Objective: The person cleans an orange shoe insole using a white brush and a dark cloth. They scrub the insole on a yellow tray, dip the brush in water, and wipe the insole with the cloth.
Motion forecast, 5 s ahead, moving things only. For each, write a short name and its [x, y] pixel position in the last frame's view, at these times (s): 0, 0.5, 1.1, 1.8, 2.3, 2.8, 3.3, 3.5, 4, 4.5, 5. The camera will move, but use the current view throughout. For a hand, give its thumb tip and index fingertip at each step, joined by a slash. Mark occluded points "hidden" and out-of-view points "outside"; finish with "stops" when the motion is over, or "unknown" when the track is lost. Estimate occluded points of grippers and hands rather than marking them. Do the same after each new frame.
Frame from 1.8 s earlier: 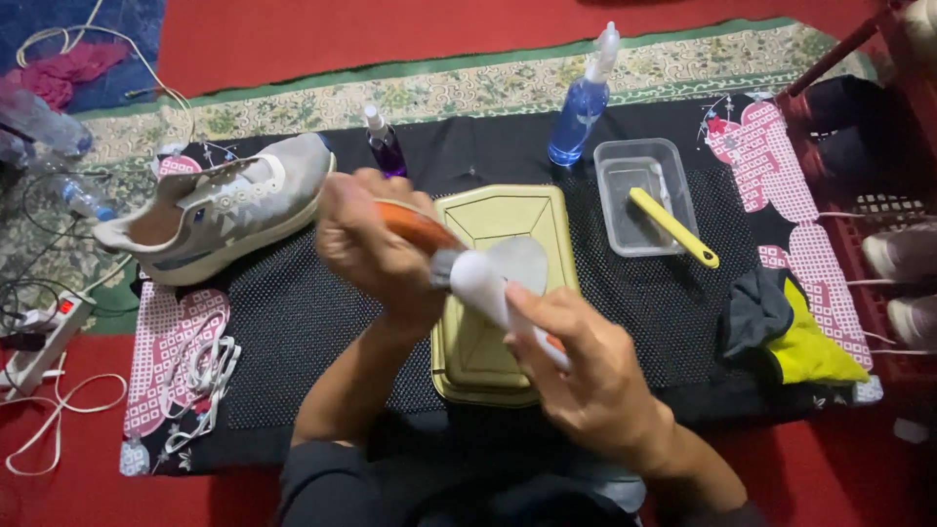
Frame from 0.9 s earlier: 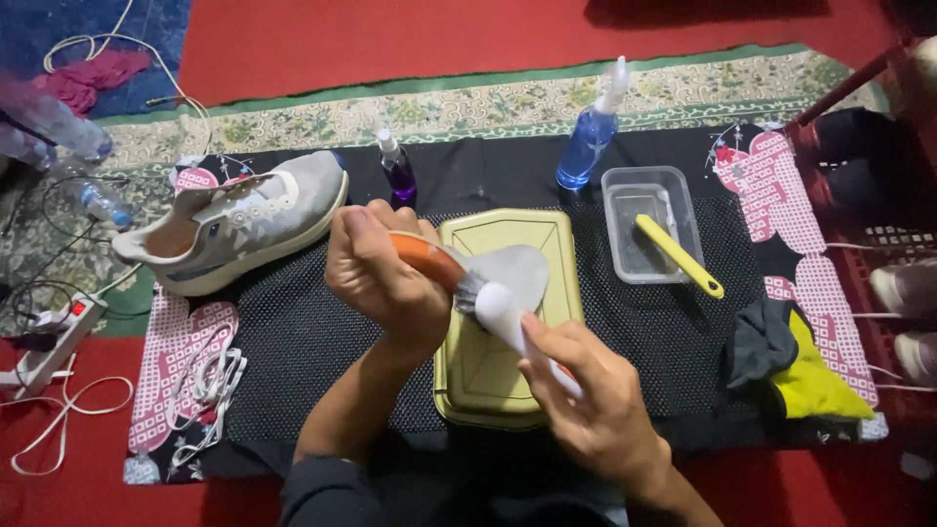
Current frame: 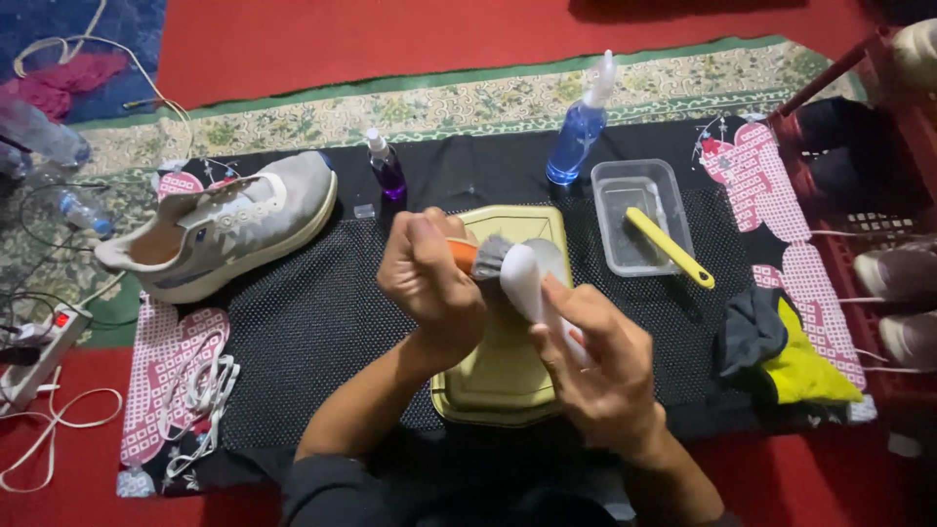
orange shoe insole: [468, 256] [460, 253] [470, 257] [448, 249] [461, 222] [433, 211] [453, 214] [428, 212] [466, 218] [448, 219] [443, 220]
white scrub brush: [534, 293] [526, 302] [532, 275] [622, 313] [615, 247] [569, 313] [551, 278] [544, 308] [547, 281] [538, 286] [546, 312]
left hand: [430, 219]/[440, 251] [372, 187]/[396, 222] [379, 195]/[417, 223] [305, 174]/[369, 195] [326, 168]/[390, 160] [364, 188]/[395, 175] [391, 203]/[394, 166] [368, 181]/[372, 156] [422, 181]/[427, 171] [406, 179]/[421, 183] [385, 166]/[409, 163]
right hand: [531, 336]/[541, 296] [533, 341]/[536, 301] [545, 314]/[542, 273] [588, 347]/[614, 312] [563, 281]/[575, 287] [581, 345]/[584, 306] [559, 318]/[566, 287] [552, 337]/[556, 304] [552, 317]/[560, 290] [550, 316]/[556, 287] [559, 339]/[554, 308]

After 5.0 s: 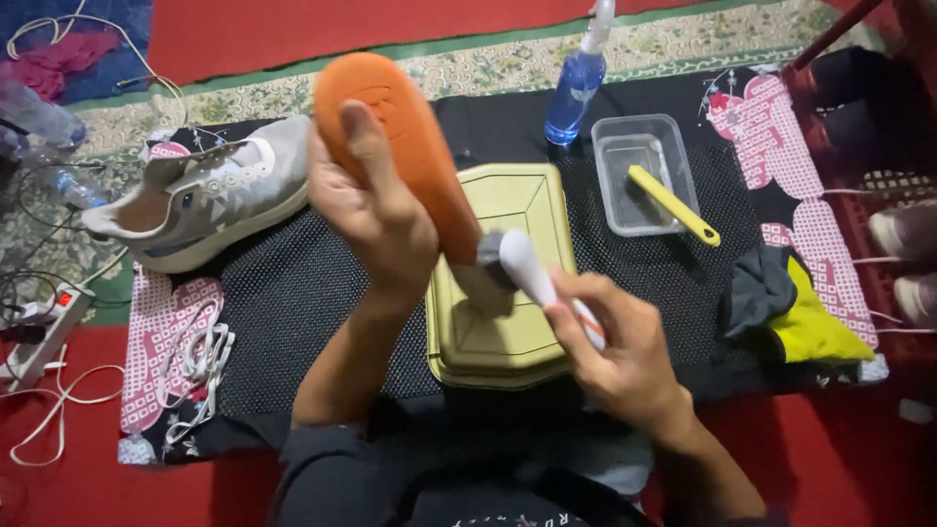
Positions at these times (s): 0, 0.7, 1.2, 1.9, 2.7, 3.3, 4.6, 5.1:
orange shoe insole: [427, 179] [433, 183] [472, 193] [470, 192] [517, 202] [534, 216] [543, 155] [511, 141]
white scrub brush: [539, 281] [541, 281] [549, 246] [551, 254] [676, 263] [674, 294] [630, 226] [601, 249]
left hand: [363, 117]/[390, 118] [377, 123]/[401, 125] [410, 143]/[432, 142] [406, 150]/[423, 134] [497, 175]/[490, 118] [530, 198]/[527, 148] [572, 190]/[563, 151] [537, 167]/[530, 130]
right hand: [552, 308]/[547, 276] [553, 308]/[552, 276] [560, 294]/[560, 262] [556, 299]/[561, 269] [618, 303]/[616, 306] [623, 335]/[618, 337] [626, 259]/[632, 237] [603, 279]/[610, 252]

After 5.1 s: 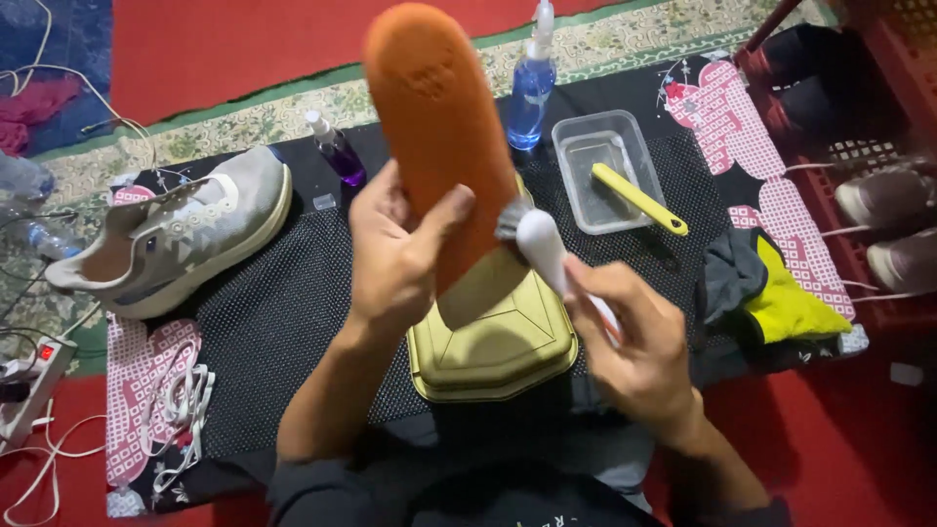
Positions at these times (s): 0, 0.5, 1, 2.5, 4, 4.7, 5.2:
orange shoe insole: [454, 168] [498, 187] [479, 178] [462, 181] [488, 202] [441, 161] [468, 174]
white scrub brush: [559, 263] [576, 222] [562, 242] [550, 218] [552, 205] [566, 268] [632, 257]
left hand: [482, 192]/[472, 156] [532, 220]/[525, 189] [496, 230]/[495, 174] [502, 206]/[497, 184] [492, 220]/[496, 177] [448, 196]/[448, 146] [461, 205]/[471, 157]
right hand: [565, 292]/[568, 266] [571, 266]/[575, 247] [573, 294]/[578, 263] [559, 260]/[561, 237] [556, 260]/[564, 233] [582, 313]/[583, 283] [642, 284]/[639, 254]

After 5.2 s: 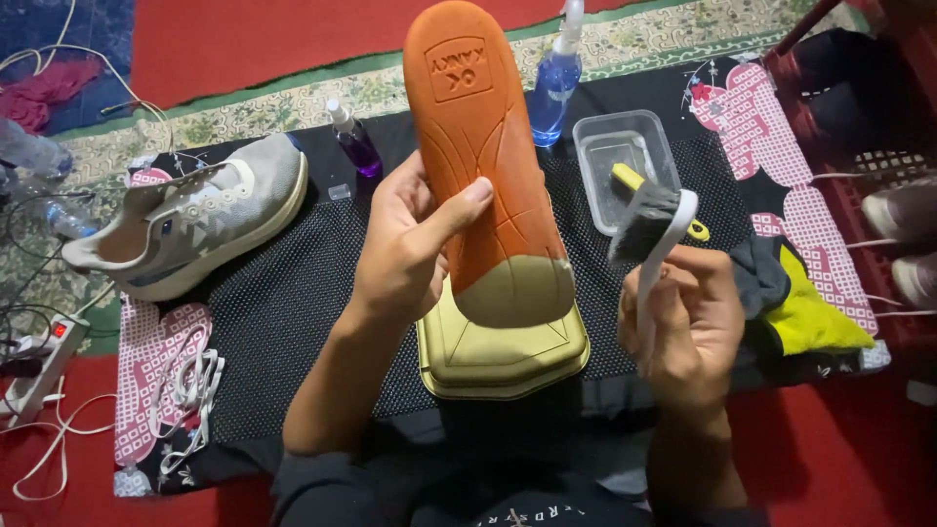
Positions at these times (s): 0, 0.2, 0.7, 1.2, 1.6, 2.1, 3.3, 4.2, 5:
orange shoe insole: [488, 164] [486, 165] [495, 195] [489, 210] [477, 217] [474, 217] [453, 212] [450, 205] [432, 188]
white scrub brush: [653, 256] [647, 260] [639, 268] [612, 274] [603, 278] [599, 283] [576, 277] [579, 275] [683, 139]
left hand: [479, 195]/[491, 147] [479, 194]/[491, 148] [473, 163]/[497, 143] [383, 148]/[495, 126] [378, 153]/[494, 159] [383, 154]/[493, 171] [371, 145]/[449, 120] [372, 147]/[459, 124] [360, 137]/[452, 83]
right hand: [662, 284]/[659, 253] [637, 298]/[644, 264] [578, 300]/[574, 295] [579, 296]/[568, 303] [573, 307]/[563, 306] [571, 310]/[558, 303] [550, 290]/[533, 284] [549, 292]/[537, 284] [686, 172]/[692, 153]

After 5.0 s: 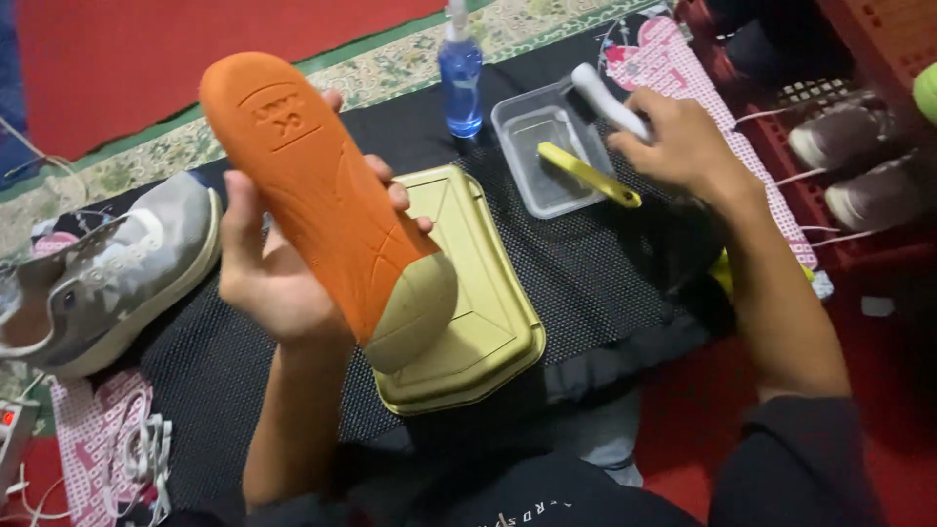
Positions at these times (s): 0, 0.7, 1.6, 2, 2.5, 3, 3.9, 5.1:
orange shoe insole: [334, 217] [343, 199] [308, 255] [316, 247] [329, 214] [308, 246] [411, 325] [326, 282]
white scrub brush: [615, 110] [602, 135] [592, 174] stops
dark grey and yellow cloth: [714, 266] [714, 266] [702, 256] [346, 168] [423, 240] [378, 314] [390, 207] [412, 320]
left hand: [233, 180]/[334, 101] [265, 173]/[340, 98] [258, 261]/[358, 213] [367, 294]/[327, 215] [302, 244]/[352, 154] [254, 239]/[298, 149] [391, 308]/[371, 227] [233, 272]/[259, 180]
right hand: [622, 143]/[626, 123] [638, 143]/[650, 116] [663, 301]/[698, 230] [267, 250]/[231, 170] [377, 295]/[360, 276] [331, 332]/[308, 298] [305, 144]/[323, 128] [367, 292]/[368, 278]

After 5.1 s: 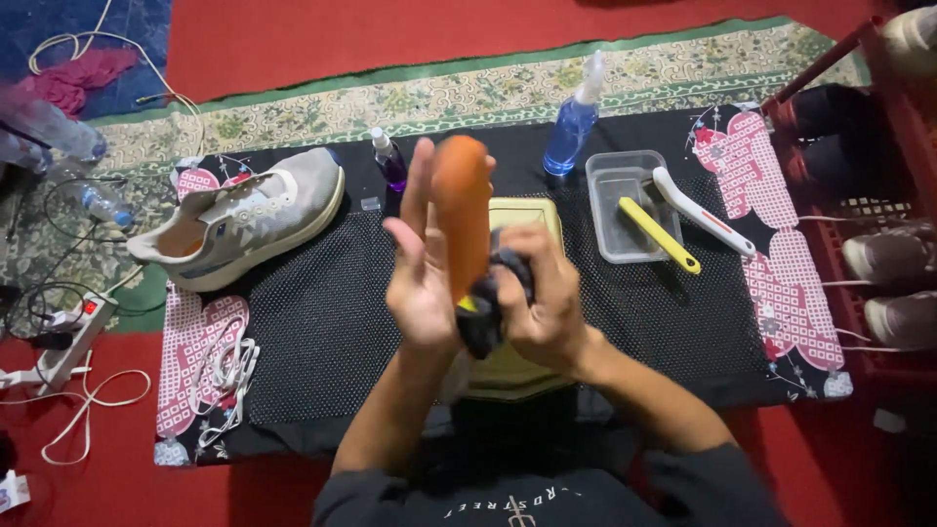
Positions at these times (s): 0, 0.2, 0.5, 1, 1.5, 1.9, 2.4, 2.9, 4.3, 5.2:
orange shoe insole: [464, 249] [506, 252] [534, 214] [507, 200] [520, 198] [436, 167] [439, 165] [348, 129] [477, 139] [489, 135]
dark grey and yellow cloth: [493, 300] [525, 288] [553, 241] [526, 241] [536, 268] [467, 282] [492, 227] [594, 214] [467, 310] [538, 197]
left hand: [396, 221]/[432, 150] [461, 228]/[514, 207] [528, 294]/[530, 172] [466, 259]/[482, 218] [490, 238]/[512, 186] [390, 219]/[472, 174] [441, 257]/[479, 174] [326, 178]/[363, 97] [425, 145]/[519, 118] [459, 202]/[531, 149]
right hand: [494, 266]/[493, 254] [525, 247]/[525, 243] [548, 228]/[542, 212] [501, 217]/[528, 205] [522, 243]/[546, 234] [451, 277]/[466, 276] [480, 189]/[504, 180] [669, 224]/[627, 113] [469, 358]/[462, 340] [562, 198]/[558, 182]

